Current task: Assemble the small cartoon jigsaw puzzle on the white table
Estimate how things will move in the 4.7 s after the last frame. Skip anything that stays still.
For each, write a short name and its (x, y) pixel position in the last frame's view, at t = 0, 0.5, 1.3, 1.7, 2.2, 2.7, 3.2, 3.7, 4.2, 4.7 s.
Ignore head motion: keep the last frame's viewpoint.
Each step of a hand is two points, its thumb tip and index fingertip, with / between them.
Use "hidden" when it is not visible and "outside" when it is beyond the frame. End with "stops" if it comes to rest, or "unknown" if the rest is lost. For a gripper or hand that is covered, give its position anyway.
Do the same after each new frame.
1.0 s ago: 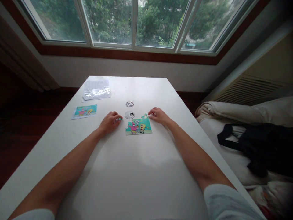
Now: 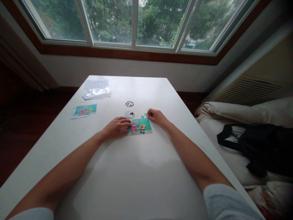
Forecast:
partly assembled cartoon jigsaw puzzle: (139, 126) (141, 127) (141, 129) (142, 130) (142, 130) (143, 130) stops
small teal jigsaw piece: (148, 116) (141, 117) (136, 122) (136, 123) (136, 123) hidden hidden hidden hidden hidden
small teal jigsaw piece: (145, 114) (145, 114) (145, 114) (145, 114) (145, 114) (145, 114) (146, 115) (146, 113) (142, 114) (136, 120)
left hand: (128, 131)/(133, 127) (132, 139)/(138, 131) (133, 137)/(138, 133) (133, 137)/(139, 133) (132, 137)/(138, 133) (132, 137)/(138, 133) (132, 137)/(139, 133) (132, 138)/(139, 133) (133, 141)/(141, 132) (132, 138)/(138, 134)
right hand: (149, 117)/(148, 115) (141, 116)/(141, 115) (137, 121)/(137, 122) (137, 121)/(136, 122) (138, 121)/(136, 122) (149, 113)/(147, 113) (146, 115)/(145, 114) (147, 114)/(144, 111) (144, 114)/(142, 114) (137, 120)/(136, 120)

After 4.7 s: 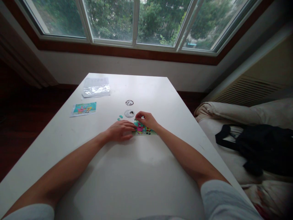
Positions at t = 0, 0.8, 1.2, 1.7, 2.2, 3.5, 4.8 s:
left hand: (132, 137)/(138, 132) (132, 136)/(137, 133) (132, 135)/(137, 133) (132, 135)/(137, 132) (126, 121)/(129, 122) (119, 117)/(123, 114) (124, 120)/(126, 119)
right hand: (137, 119)/(136, 118) (136, 120)/(133, 119) (136, 120)/(134, 120) (138, 118)/(135, 118) (141, 117)/(138, 118) (144, 113)/(142, 113) (145, 113)/(142, 113)

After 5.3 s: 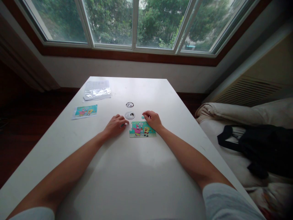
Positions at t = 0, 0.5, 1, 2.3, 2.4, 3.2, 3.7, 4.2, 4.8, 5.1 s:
small teal jigsaw piece: (125, 123) (125, 125) (126, 125) (126, 124) (127, 124) (130, 126) (130, 126) (131, 127) hidden hidden
left hand: (126, 125)/(129, 124) (122, 126)/(128, 125) (124, 124)/(128, 124) (125, 125)/(128, 123) (126, 125)/(128, 123) (130, 127)/(131, 126) (130, 128)/(131, 127) (131, 128)/(131, 128) (131, 131)/(133, 131) (130, 131)/(133, 132)
right hand: (145, 115)/(142, 115) (144, 116)/(142, 116) (144, 116)/(142, 116) (142, 118)/(140, 118) (140, 121)/(139, 120) (137, 126)/(136, 122) (137, 126)/(137, 122) (138, 125)/(137, 122) (145, 117)/(143, 115) (143, 118)/(142, 116)

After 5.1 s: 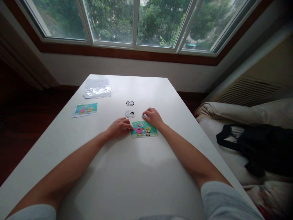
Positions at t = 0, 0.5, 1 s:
small teal jigsaw piece: (143, 116) (143, 117) (138, 118)

